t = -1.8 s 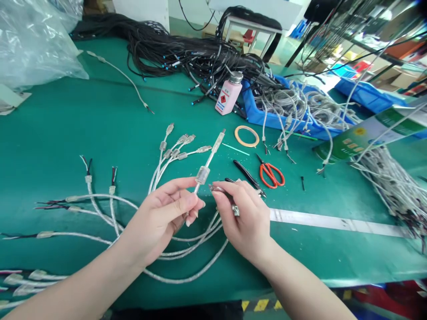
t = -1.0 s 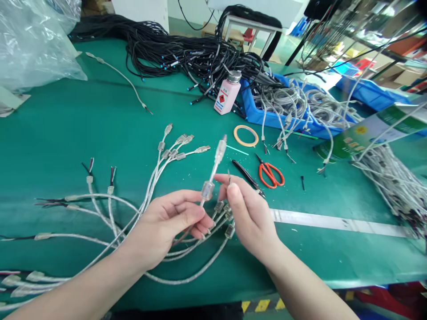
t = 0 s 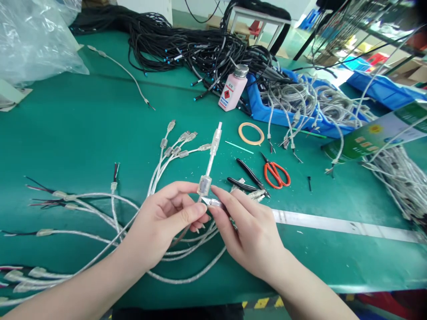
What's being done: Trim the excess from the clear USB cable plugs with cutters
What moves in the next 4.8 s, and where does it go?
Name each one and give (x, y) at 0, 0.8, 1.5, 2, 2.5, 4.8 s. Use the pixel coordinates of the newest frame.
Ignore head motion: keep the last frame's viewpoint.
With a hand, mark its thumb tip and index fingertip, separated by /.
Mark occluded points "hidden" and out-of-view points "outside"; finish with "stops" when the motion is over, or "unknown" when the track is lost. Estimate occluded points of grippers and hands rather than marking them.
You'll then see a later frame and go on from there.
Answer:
metal utility knife: (216, 204) (215, 199) (222, 197) (212, 202) (235, 197) hidden
left hand: (206, 203)/(205, 190) (202, 200)/(198, 192) (204, 202)/(198, 194) (203, 203)/(199, 192) (202, 197)/(199, 189) (210, 213)/(209, 194)
right hand: (212, 209)/(210, 188) (210, 202)/(210, 186) (216, 199)/(215, 188) (211, 208)/(207, 195) (224, 196)/(221, 184) unknown

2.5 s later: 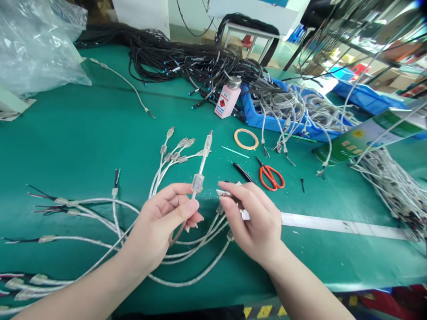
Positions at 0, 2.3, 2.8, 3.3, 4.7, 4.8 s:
metal utility knife: (232, 199) hidden (258, 176) stops
black-handled cutters: (244, 176) hidden hidden (212, 196) (215, 198) (221, 202)
clear USB cable: (197, 183) hidden (211, 204) (212, 203) (214, 200) (214, 198)
left hand: (202, 199)/(198, 192) (209, 213)/(208, 197) (213, 209)/(202, 206) (215, 207)/(204, 207) (215, 205)/(212, 212) (217, 203)/(211, 214)

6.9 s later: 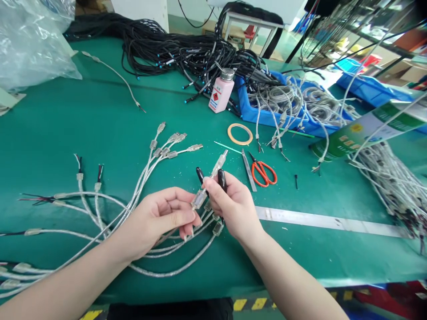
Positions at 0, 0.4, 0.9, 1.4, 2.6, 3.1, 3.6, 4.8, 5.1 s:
black-handled cutters: (215, 192) (189, 199) (195, 193) (202, 189) (232, 177) (230, 187) (224, 195) (223, 190) (223, 190)
clear USB cable: (199, 199) (193, 194) (196, 195) (196, 195) (209, 211) (209, 211) hidden hidden hidden
bunch of clear USB cables: (158, 155) (158, 155) (158, 155) (158, 155) (158, 155) (160, 152) (185, 178) (175, 192) (177, 192)
left hand: (198, 210)/(199, 205) (193, 204)/(192, 204) (192, 204)/(194, 205) (195, 202)/(196, 220) (191, 203)/(189, 199) (174, 150)/(168, 145) (203, 186)/(196, 174) (202, 211)/(197, 205) (202, 213)/(197, 207)
right hand: (205, 178)/(212, 191) (189, 205)/(183, 195) (195, 199)/(189, 193) (210, 180)/(192, 184) (224, 177)/(216, 173) (215, 188)/(208, 183) (215, 179)/(212, 186) (218, 173)/(215, 185) (216, 175)/(218, 188)

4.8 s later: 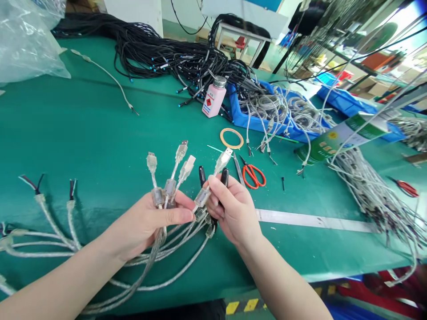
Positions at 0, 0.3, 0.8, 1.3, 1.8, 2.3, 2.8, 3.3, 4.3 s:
black-handled cutters: (216, 192) (216, 192) (216, 188) (199, 189) (195, 189) (198, 187) (202, 186) (218, 188) (196, 192)
bunch of clear USB cables: (169, 195) (172, 194) (172, 195) (164, 194) (167, 199) (168, 196) (174, 193) (179, 193) (177, 195)
left hand: (196, 213)/(191, 207) (196, 215)/(191, 209) (198, 206)/(193, 202) (192, 202)/(187, 204) (193, 204)/(191, 200) (189, 202)/(188, 199) (192, 201)/(188, 207) (198, 202)/(192, 198) (196, 210)/(192, 205)
right hand: (211, 176)/(208, 188) (210, 178)/(211, 191) (211, 178)/(202, 187) (202, 193)/(192, 195) (197, 191)/(190, 195) (201, 186)/(193, 199) (205, 182)/(193, 193) (207, 178)/(212, 190) (196, 197)/(192, 199)

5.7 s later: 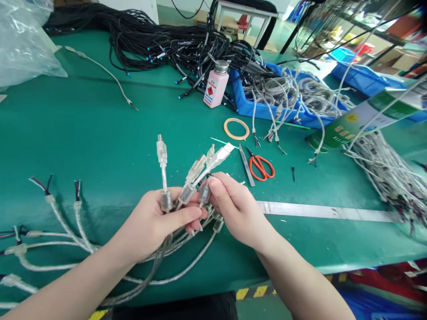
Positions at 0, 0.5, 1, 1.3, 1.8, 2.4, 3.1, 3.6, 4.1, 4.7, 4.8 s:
black-handled cutters: (210, 182) (216, 185) (219, 185) (221, 184) (223, 176) (215, 192) (223, 187) (191, 196) (191, 189) (193, 196) (195, 189)
bunch of clear USB cables: (183, 197) (182, 195) (182, 196) (184, 192) (183, 202) (171, 193) (171, 194) (169, 198) stops
left hand: (202, 209)/(202, 209) (202, 212)/(202, 201) (204, 215)/(203, 200) (193, 200)/(197, 191) (202, 208)/(196, 202) (186, 185)/(177, 201) (193, 193)/(189, 189) (192, 200)/(189, 193) (194, 196)/(192, 196) (196, 202)/(192, 201) (196, 200)/(193, 204)
right hand: (209, 180)/(207, 199) (210, 175)/(204, 184) (211, 177)/(206, 185) (210, 174)/(205, 180) (213, 176)/(214, 188) (212, 172)/(204, 179) (220, 165)/(204, 172) (192, 201)/(185, 188) (195, 192)/(187, 182) (194, 197)/(188, 194) (200, 189)/(196, 200)

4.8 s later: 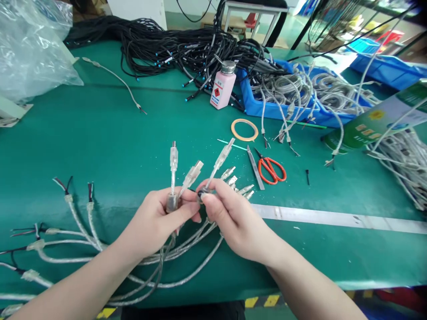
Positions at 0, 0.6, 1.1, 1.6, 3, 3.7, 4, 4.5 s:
metal utility knife: (256, 169) (256, 169) (256, 169) (256, 169) (256, 169) (256, 169) (254, 156) (278, 145)
black-handled cutters: (202, 194) (225, 189) (199, 195) (211, 182) (218, 184) (235, 173) stops
bunch of clear USB cables: (179, 201) (182, 202) (174, 202) (183, 207) (185, 204) (176, 191) stops
left hand: (203, 205)/(200, 208) (208, 209)/(210, 205) (201, 206)/(198, 200) (205, 215)/(204, 212) (206, 212)/(211, 202) (192, 196)/(191, 191) (191, 195)/(191, 189) (188, 198)/(191, 190)
right hand: (207, 194)/(203, 204) (215, 178)/(216, 192) (203, 196)/(194, 189) (212, 190)/(205, 198) (217, 179)/(212, 192) (234, 163)/(230, 163) (251, 160)/(254, 161) (279, 144)/(278, 148)

